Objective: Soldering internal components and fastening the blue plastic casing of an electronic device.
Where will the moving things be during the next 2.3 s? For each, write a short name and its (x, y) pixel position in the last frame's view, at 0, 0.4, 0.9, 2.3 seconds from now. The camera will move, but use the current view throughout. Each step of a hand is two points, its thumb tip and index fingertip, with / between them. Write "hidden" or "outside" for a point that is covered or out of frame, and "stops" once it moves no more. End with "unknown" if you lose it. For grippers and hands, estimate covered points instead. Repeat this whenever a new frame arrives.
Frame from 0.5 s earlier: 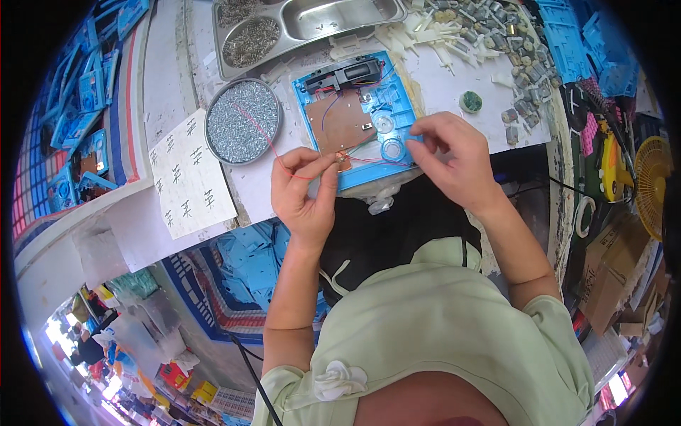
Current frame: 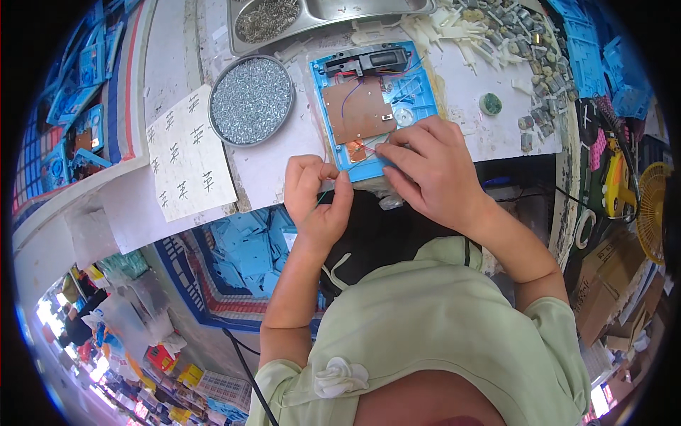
blue plastic device casing with circuit board and wires: (375, 110) (375, 110) (387, 110) (344, 287)
left hand: (345, 174)/(337, 178) (355, 180)/(347, 187) (357, 172)/(350, 179) (326, 354)/(309, 274)
right hand: (393, 169)/(387, 151) (409, 152)/(403, 138) (432, 124)/(440, 102) (444, 300)/(444, 314)

